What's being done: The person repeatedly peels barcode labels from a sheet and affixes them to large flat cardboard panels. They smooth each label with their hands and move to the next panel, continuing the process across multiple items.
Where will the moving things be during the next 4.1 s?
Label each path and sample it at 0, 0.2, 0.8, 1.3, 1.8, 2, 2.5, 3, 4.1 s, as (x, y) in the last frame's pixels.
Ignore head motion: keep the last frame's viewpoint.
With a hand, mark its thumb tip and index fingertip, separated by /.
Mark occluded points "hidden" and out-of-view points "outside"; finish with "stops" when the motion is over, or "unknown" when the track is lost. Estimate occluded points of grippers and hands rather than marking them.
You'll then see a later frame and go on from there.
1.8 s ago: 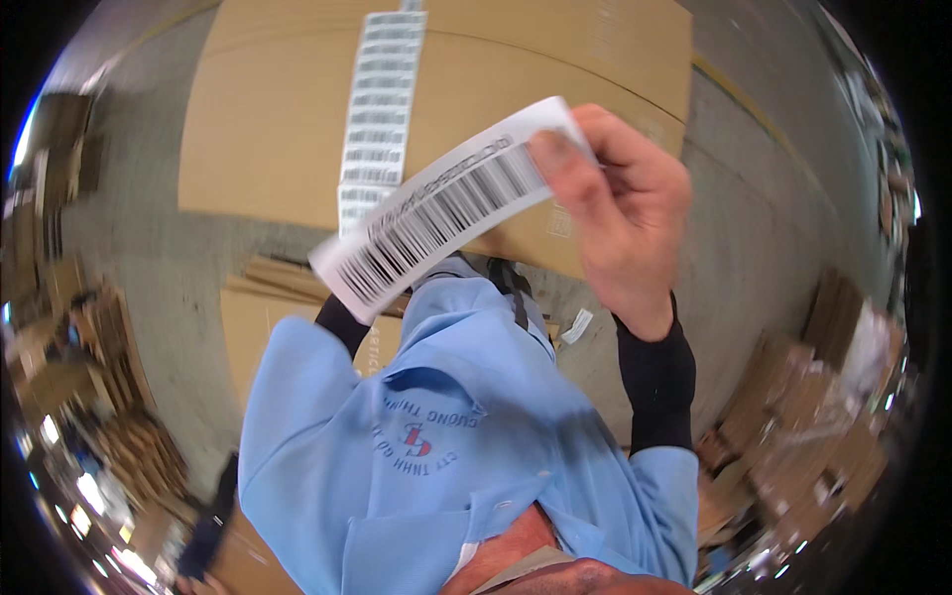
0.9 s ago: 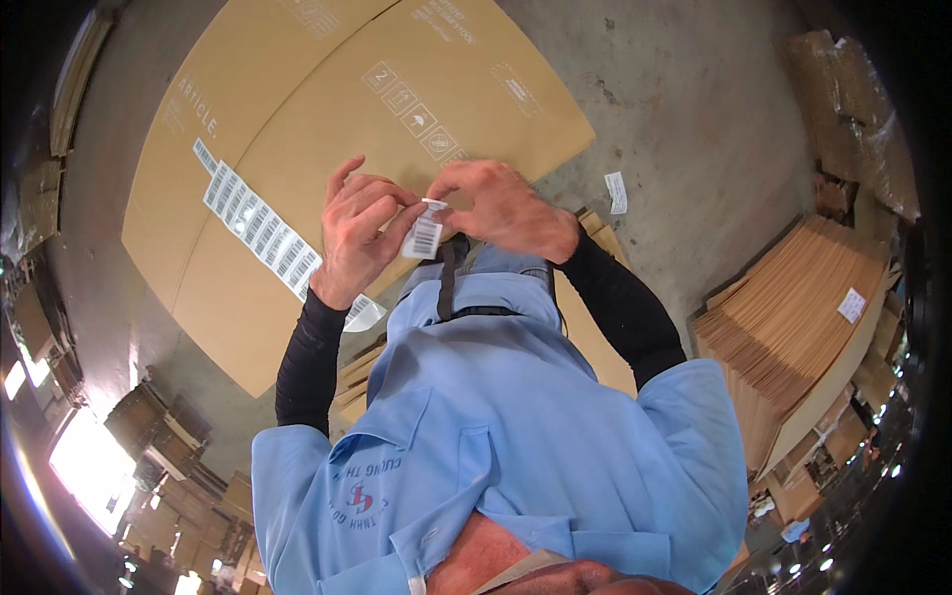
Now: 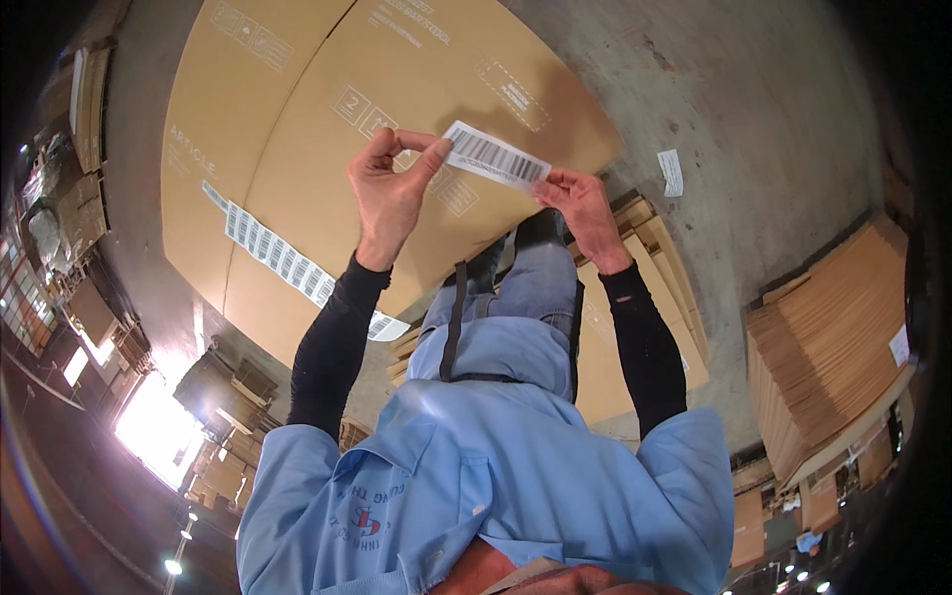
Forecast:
white barcode label: (497, 158) (502, 135) (514, 98) stops
left hand: (445, 145)/(428, 152) (444, 123)/(430, 136) (473, 78)/(465, 80) (478, 78)/(470, 76) (478, 79)/(471, 78) (478, 79)/(472, 78) (479, 79)/(472, 80) (480, 81)/(468, 76) (548, 192)/(545, 159)
right hand: (535, 185)/(529, 181) (542, 177)/(536, 179) (528, 140)/(527, 154) (528, 136)/(529, 151) (530, 137)/(530, 152) (529, 138)/(530, 152) (531, 138)/(532, 153) (534, 137)/(532, 151) (585, 152)/(581, 164)

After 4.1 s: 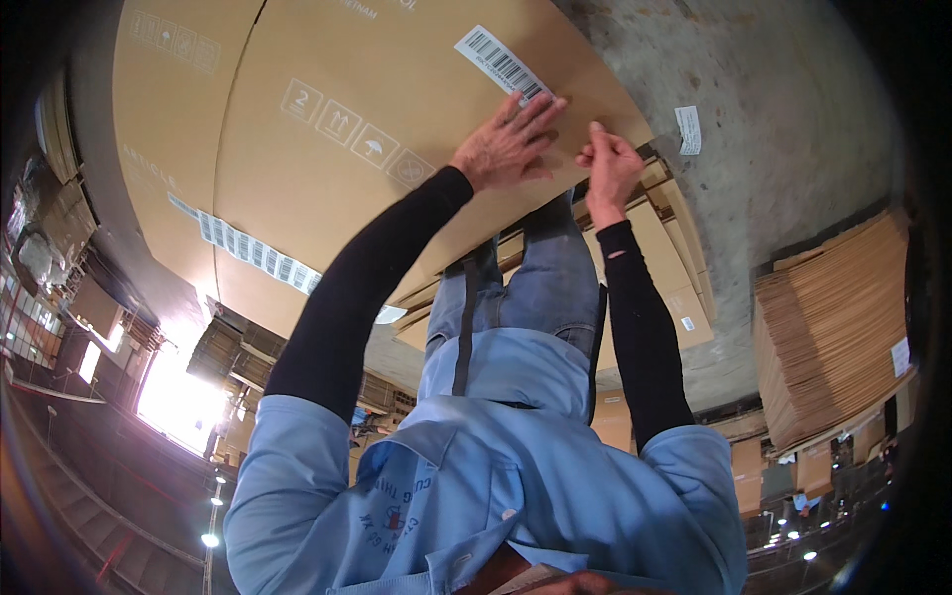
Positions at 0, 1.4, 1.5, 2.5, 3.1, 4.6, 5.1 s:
white barcode label: (504, 67) (519, 91) (519, 91) (519, 91) (519, 91) hidden hidden
long sheet of barcode labels: (280, 268) (294, 283) (294, 282) (324, 345) (392, 356) (301, 411) (314, 494)
large flat cardboard panel: (312, 119) (309, 178) (305, 179) (309, 170) (314, 206) hidden hidden
left hand: (550, 171)/(547, 131) (365, 276)/(351, 288) (367, 274)/(353, 287) (402, 371)/(403, 362) (461, 386)/(465, 379) (321, 388)/(315, 384) (345, 452)/(338, 451)
right hand: (595, 124)/(590, 136) (520, 215)/(534, 205) (514, 215)/(529, 203) (511, 190)/(513, 185) (495, 211)/(487, 204) unknown

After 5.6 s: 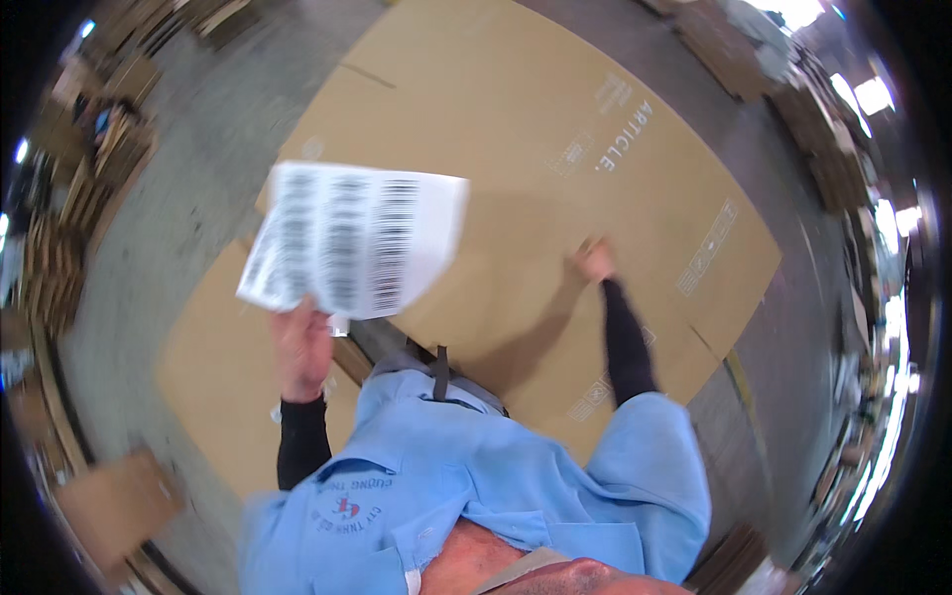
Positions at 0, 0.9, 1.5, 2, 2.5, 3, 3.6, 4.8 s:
long sheet of barcode labels: (354, 241) (496, 323) (499, 282) (447, 288) (470, 285) (507, 311) (515, 293) (473, 309)
white barcode label: hidden (577, 403) (532, 349) (527, 352) (511, 339) (529, 330) (549, 295) (512, 331)
large flat cardboard panel: (528, 201) (487, 262) stops
left hand: (304, 298)/(291, 263) (545, 366)/(545, 355) (433, 213)/(457, 212) (337, 200)/(351, 191) (443, 276)/(438, 235) (536, 299)/(532, 281) (518, 311)/(515, 283) (459, 348)/(462, 340)
right hand: (565, 256)/(587, 237) (585, 375)/(580, 360) (557, 366)/(559, 348) (558, 356)/(557, 341) (541, 336)/(531, 329) (556, 353)/(543, 348) (525, 331)/(511, 321) (475, 360)/(476, 339)

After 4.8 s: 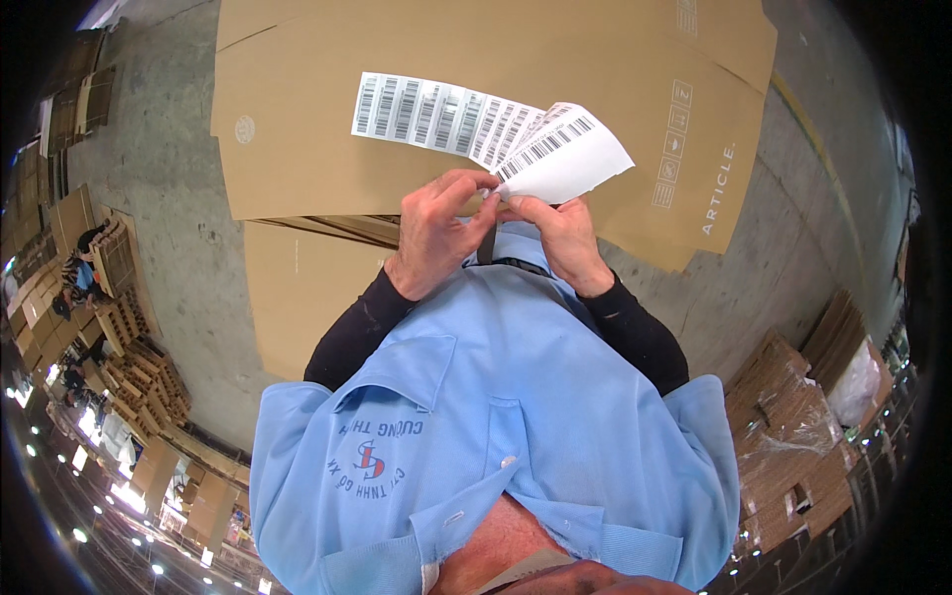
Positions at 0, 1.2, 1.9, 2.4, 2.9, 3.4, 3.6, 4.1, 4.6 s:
long sheet of barcode labels: (491, 131) (480, 129) (466, 125) stops
white barcode label: (544, 147) (446, 188) (474, 143) (498, 165) (476, 114) (478, 13) outside outside outside
left hand: (490, 198)/(487, 189) (399, 165)/(390, 162) (508, 192)/(497, 197) (490, 144)/(467, 113) (449, 91)/(440, 91) outside outside outside outside
right hand: (517, 201)/(506, 174) (596, 196)/(597, 200) (508, 163)/(499, 176) (514, 188)/(508, 190) (503, 163)/(499, 149) (486, 53)/(478, 67) (485, 2)/(476, 15) outside outside/(484, 0)

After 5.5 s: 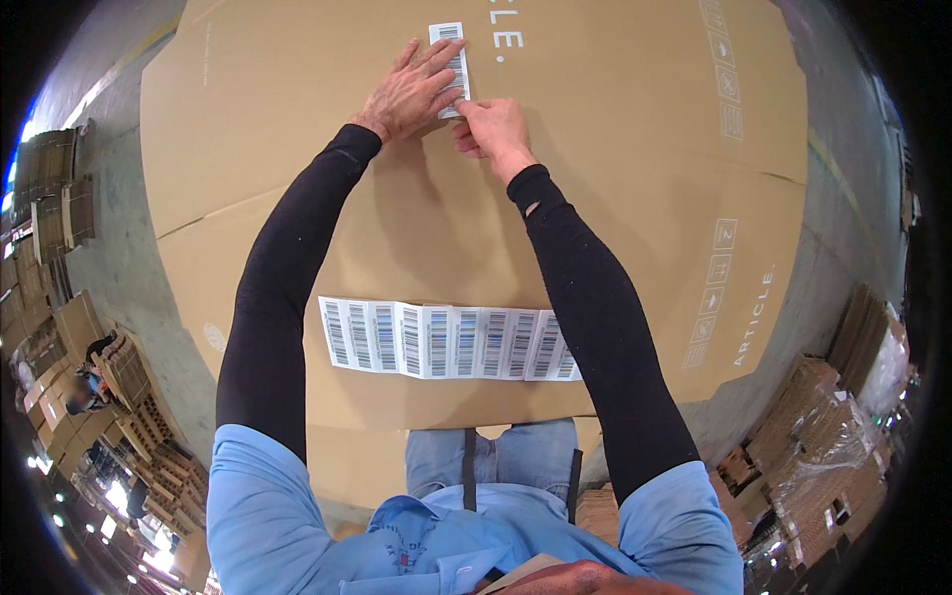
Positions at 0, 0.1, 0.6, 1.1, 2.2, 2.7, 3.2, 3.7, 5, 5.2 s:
long sheet of barcode labels: (464, 342) (464, 342) (464, 342) (464, 342) (486, 336) (450, 316) (426, 313) (398, 362) (206, 559) (226, 572)
white barcode label: (451, 68) (450, 68) (446, 61) (423, 59) stops
large flat cardboard panel: (473, 181) (473, 181) (473, 181) (473, 181) (473, 181) (472, 160) (477, 153) (465, 184) outside outside
left hand: (456, 92)/(438, 86) (456, 93)/(437, 86) (453, 142)/(435, 116) (451, 209)/(445, 171) (457, 344)/(444, 309) (419, 327)/(386, 305) (430, 329)/(383, 327) (344, 365)/(357, 346) unknown
right hand: (458, 105)/(457, 120) (459, 103)/(458, 118) (455, 106)/(455, 125) (581, 138)/(586, 139) (580, 184)/(583, 179) (618, 377)/(614, 376) (634, 351)/(622, 346) (661, 332)/(657, 320) unknown

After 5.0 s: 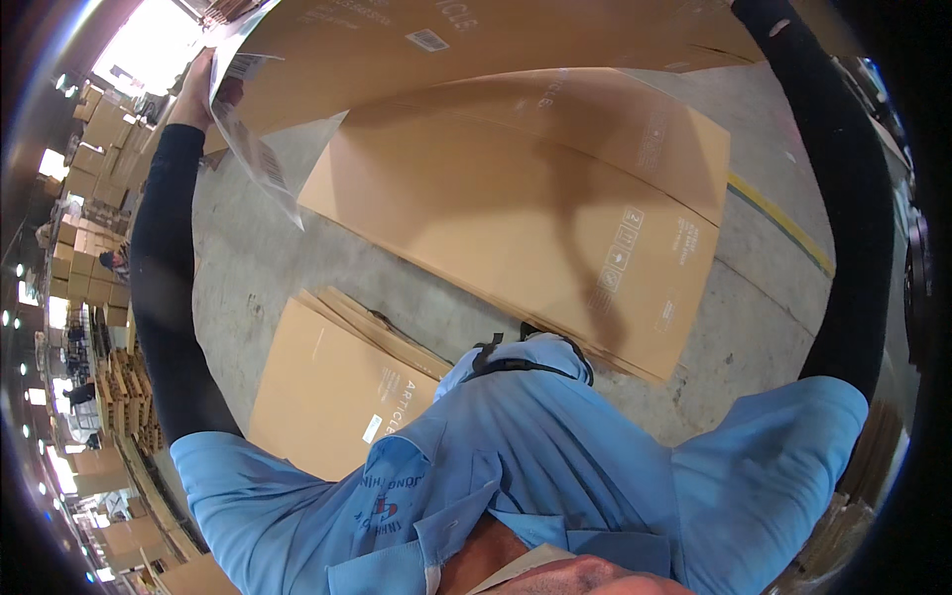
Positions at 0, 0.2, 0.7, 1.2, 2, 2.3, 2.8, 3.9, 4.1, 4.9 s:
long sheet of barcode labels: (242, 126) (228, 150) (177, 371) (327, 492) (337, 381) (386, 308) (325, 310) (391, 157) (403, 163) (356, 138)
large flat cardboard panel: (476, 33) (457, 23) (241, 159) (262, 382) (326, 443) (318, 442) stops
left hand: (221, 43)/(236, 52) (195, 72)/(209, 76) (111, 330)/(122, 321) (347, 567)/(346, 536) (420, 424)/(428, 392) (381, 361)/(407, 337) (301, 297)/(334, 301) (383, 214)/(382, 209) (395, 214)/(397, 208) (357, 118)/(365, 118)

